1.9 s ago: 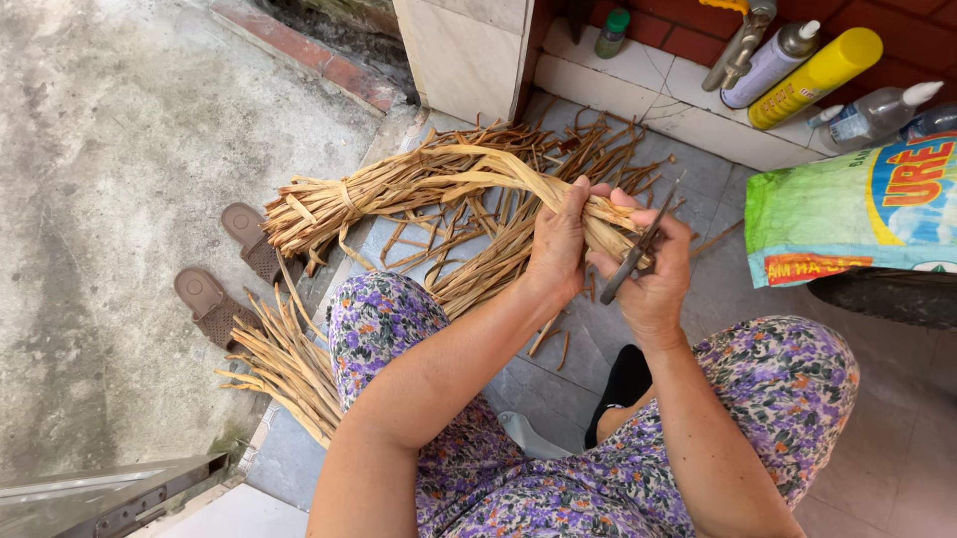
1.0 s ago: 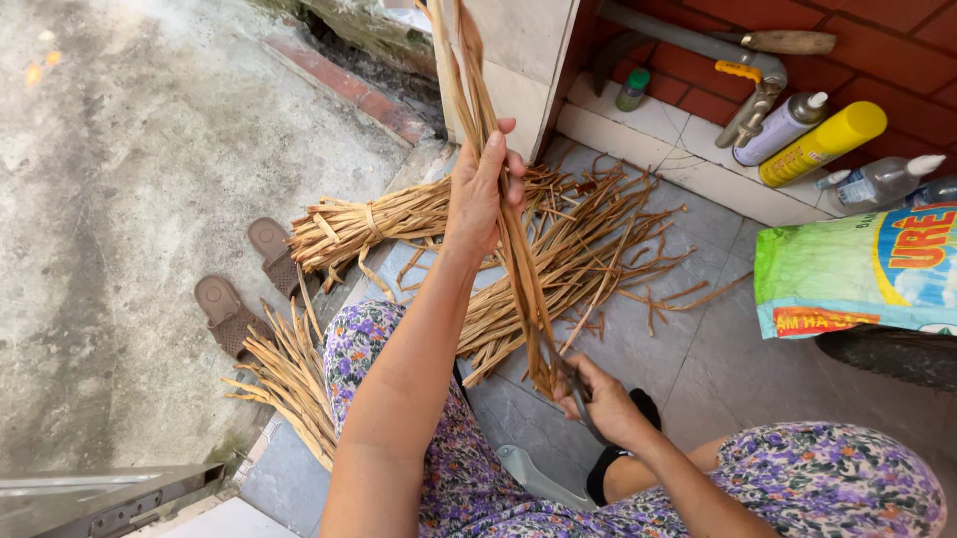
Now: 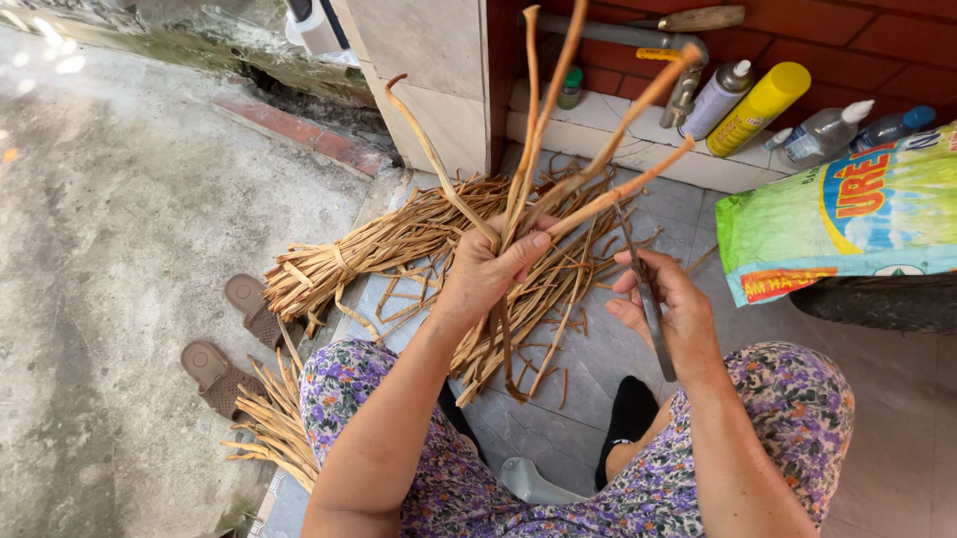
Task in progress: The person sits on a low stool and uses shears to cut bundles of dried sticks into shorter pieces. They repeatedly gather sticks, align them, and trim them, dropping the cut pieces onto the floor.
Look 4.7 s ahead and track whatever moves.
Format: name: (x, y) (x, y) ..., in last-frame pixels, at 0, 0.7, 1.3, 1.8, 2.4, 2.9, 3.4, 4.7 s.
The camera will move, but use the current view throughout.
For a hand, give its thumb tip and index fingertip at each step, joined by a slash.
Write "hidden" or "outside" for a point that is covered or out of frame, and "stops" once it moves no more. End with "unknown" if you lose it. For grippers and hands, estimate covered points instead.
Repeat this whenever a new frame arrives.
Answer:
dark metal shears: (644, 284) (672, 278) (682, 274) (687, 279) (649, 292) (682, 273) (659, 282) (645, 268)
bunch of dried sticks: (505, 251) (508, 261) (512, 265) (507, 267) (502, 271) (507, 268) (499, 261) (610, 251)
left hand: (544, 237)/(553, 229) (551, 257)/(559, 248) (558, 277)/(548, 263) (545, 253)/(533, 275) (555, 266)/(560, 232) (549, 271)/(557, 233) (522, 275)/(536, 219) (608, 241)/(585, 196)
right hand: (609, 306)/(625, 257) (629, 304)/(656, 253) (637, 301)/(660, 258) (641, 304)/(663, 269) (616, 323)/(627, 285) (652, 293)/(653, 268) (644, 307)/(629, 280) (611, 271)/(617, 253)

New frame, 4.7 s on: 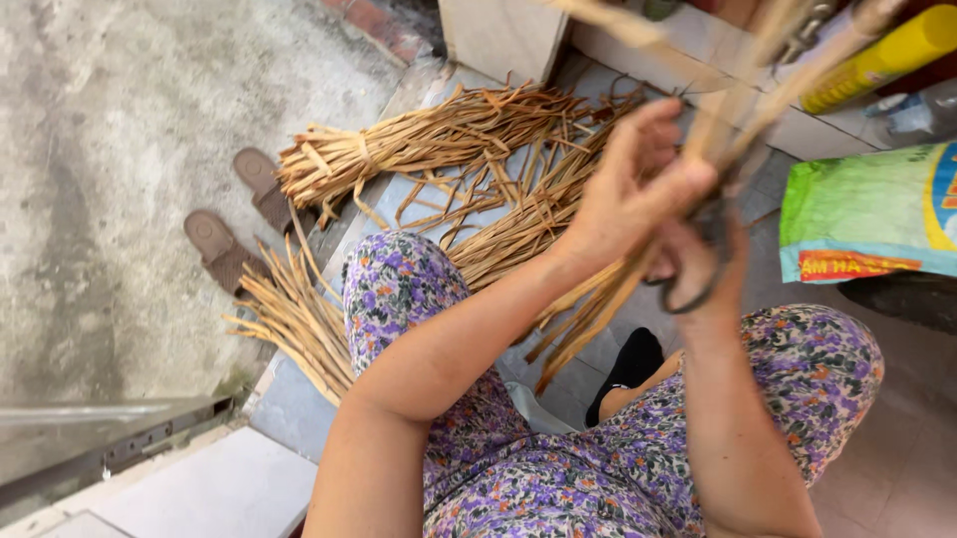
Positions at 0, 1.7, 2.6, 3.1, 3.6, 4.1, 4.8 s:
dark metal shears: (713, 221) (841, 245) (790, 216) (792, 211) (799, 211) (796, 215) (716, 215)
bunch of dried sticks: (680, 194) (339, 327) hidden hidden hidden hidden hidden
bunch of dried sticks: hidden hidden (538, 192) (537, 180) (496, 129) (509, 60) (585, 121)
left hand: (690, 181)/(669, 124) (389, 315)/(375, 326) (482, 248)/(480, 236) (496, 228)/(502, 220) (492, 184)/(505, 176) (515, 85)/(528, 73) (603, 112)/(614, 121)
right hand: (673, 218)/(684, 199) (891, 246)/(881, 247) (785, 201)/(780, 196) (780, 193)/(779, 188) (788, 193)/(783, 191) (779, 199)/(781, 193) (660, 199)/(718, 169)

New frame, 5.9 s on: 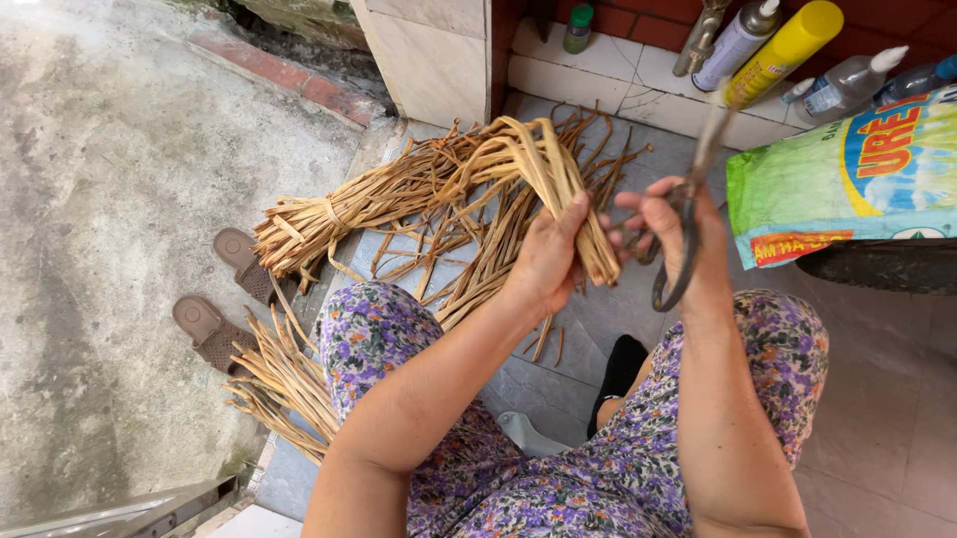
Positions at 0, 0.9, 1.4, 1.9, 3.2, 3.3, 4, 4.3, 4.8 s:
dark metal shears: (685, 202) (674, 203) (651, 213) (541, 331) (646, 213) (645, 195) (640, 220) (660, 213) (617, 235)
bunch of dried sticks: (556, 182) (613, 221) (605, 229) (493, 192) (466, 182) (477, 192) (491, 200) (491, 198) (501, 191)
left hand: (581, 197)/(598, 205) (624, 274)/(621, 267) (557, 199)/(585, 229) (503, 149)/(512, 144) (491, 167)/(520, 163) (504, 179)/(531, 176) (516, 191)/(519, 219) (502, 182)/(513, 218) (518, 189)/(525, 182)
right hand: (650, 199)/(656, 190) (626, 213)/(639, 201) (591, 248)/(614, 219) (527, 347)/(534, 322) (610, 256)/(626, 189) (610, 241)/(626, 171) (600, 252)/(618, 210) (612, 246)/(629, 209) (584, 268)/(595, 232)

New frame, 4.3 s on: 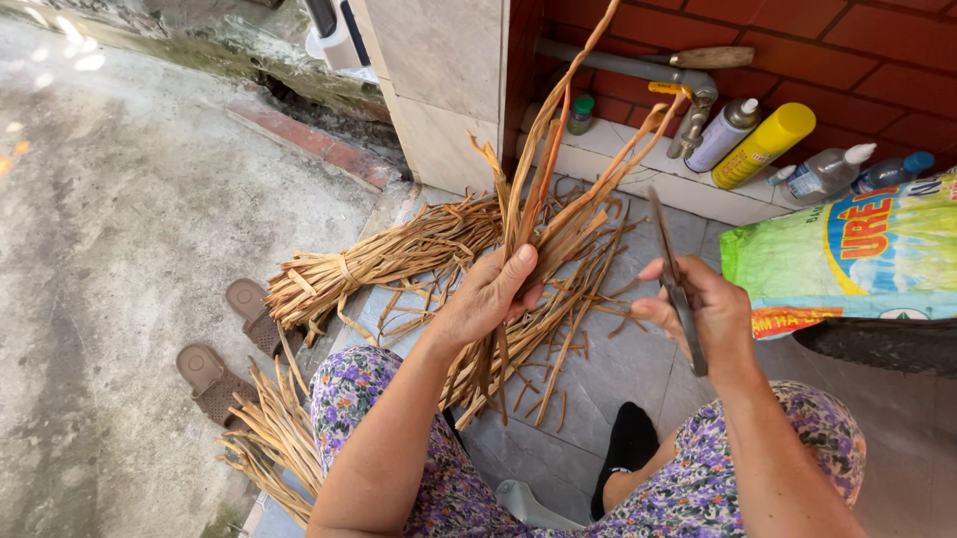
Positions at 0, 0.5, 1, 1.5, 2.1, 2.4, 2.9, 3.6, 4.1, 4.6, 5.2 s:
dark metal shears: (673, 281) (632, 299) (636, 293) (639, 297) (647, 289) (676, 281) (706, 264) (658, 292) (680, 313) (663, 284) (682, 274)
bunch of dried sticks: (516, 262) (527, 256) (531, 262) (529, 266) (530, 272) (531, 272) (531, 290) (527, 290) (477, 260) (487, 275) (488, 283)
left hand: (528, 248)/(536, 280) (544, 256)/(548, 248) (549, 261)/(554, 254) (545, 266)/(549, 257) (544, 266)/(531, 299) (548, 268)/(536, 295) (558, 290)/(561, 282) (546, 279)/(542, 303) (475, 233)/(525, 229) (492, 246)/(536, 251) (489, 265)/(535, 271)
right hand: (628, 310)/(643, 275) (601, 329)/(611, 295) (606, 326)/(618, 287) (609, 321)/(623, 291) (614, 320)/(631, 281) (630, 303)/(650, 268) (660, 287)/(679, 260) (622, 326)/(642, 277) (659, 306)/(650, 288) (626, 308)/(634, 268) (650, 301)/(647, 279)

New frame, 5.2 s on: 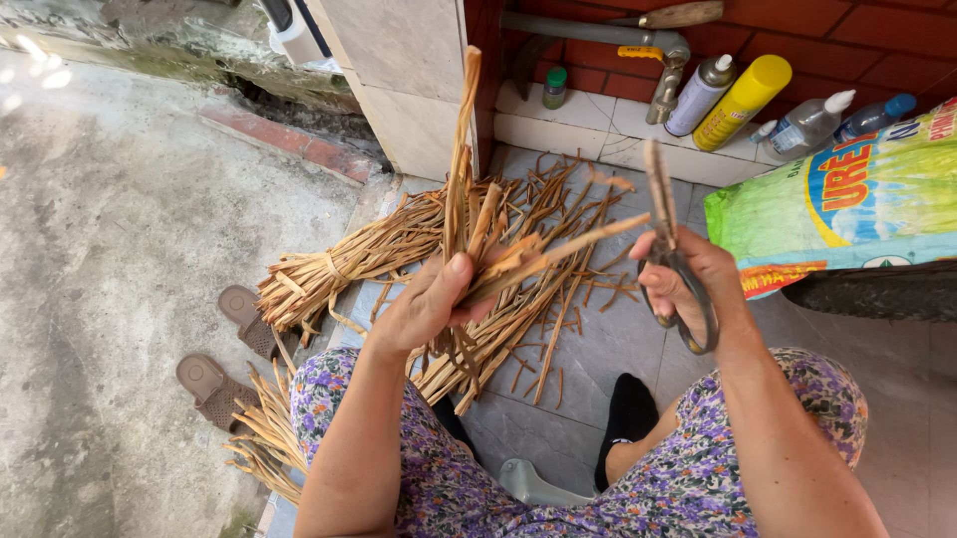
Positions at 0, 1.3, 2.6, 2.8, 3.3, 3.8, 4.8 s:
dark metal shears: (667, 251) (624, 289) (630, 297) (645, 298) (608, 285) (625, 242) (780, 211)
bunch of dried sticks: (467, 276) (506, 298) (477, 296) (473, 295) (490, 301) (486, 254) (664, 246)
left hand: (463, 258)/(516, 260) (514, 286)/(504, 344) (505, 297)/(526, 293) (502, 292)/(522, 290) (516, 303)/(542, 298) (500, 219)/(525, 225) (640, 321)/(637, 297)
right hand: (636, 281)/(632, 259) (588, 325)/(592, 277) (613, 337)/(610, 286) (616, 327)/(614, 290) (600, 309)/(578, 293) (603, 263)/(602, 239) (797, 154)/(774, 160)

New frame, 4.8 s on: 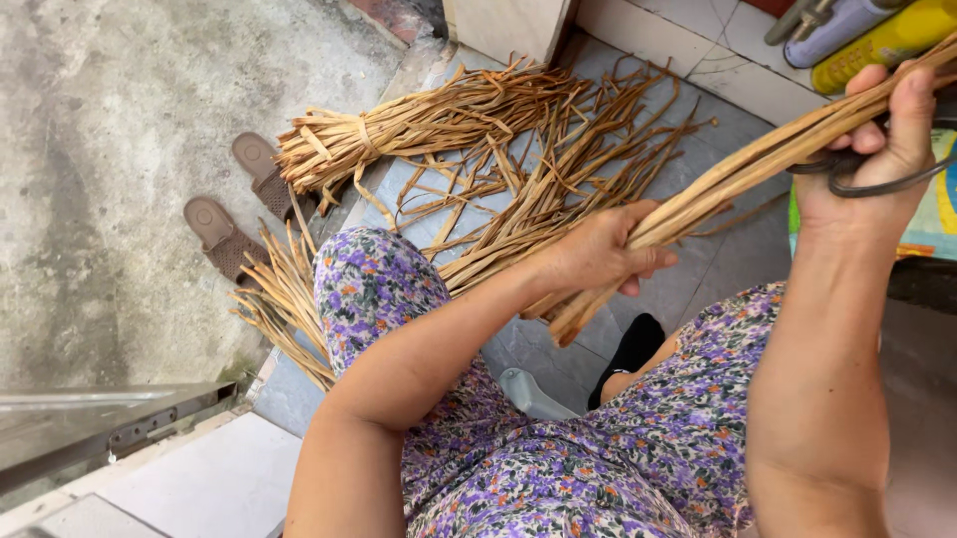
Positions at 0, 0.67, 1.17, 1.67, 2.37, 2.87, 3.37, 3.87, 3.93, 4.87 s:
dark metal shears: (875, 161) hidden hidden hidden (850, 154) (860, 135) (865, 128) (691, 174) (672, 194) (646, 164)
bunch of dried sticks: (725, 179) (293, 335) (361, 353) hidden hidden hidden hidden hidden hidden hidden
bunch of dried sticks: hidden hidden hidden hidden (528, 199) (519, 202) (469, 104) (524, 122) (526, 121) (563, 100)
left hand: (676, 259)/(678, 233) (335, 351)/(313, 348) (412, 382)/(393, 403) (441, 290)/(417, 291) (484, 288)/(471, 284) (480, 267)/(474, 261) (468, 129)/(471, 132) (505, 65)/(528, 68) (503, 67)/(524, 70) (570, 82)/(585, 90)

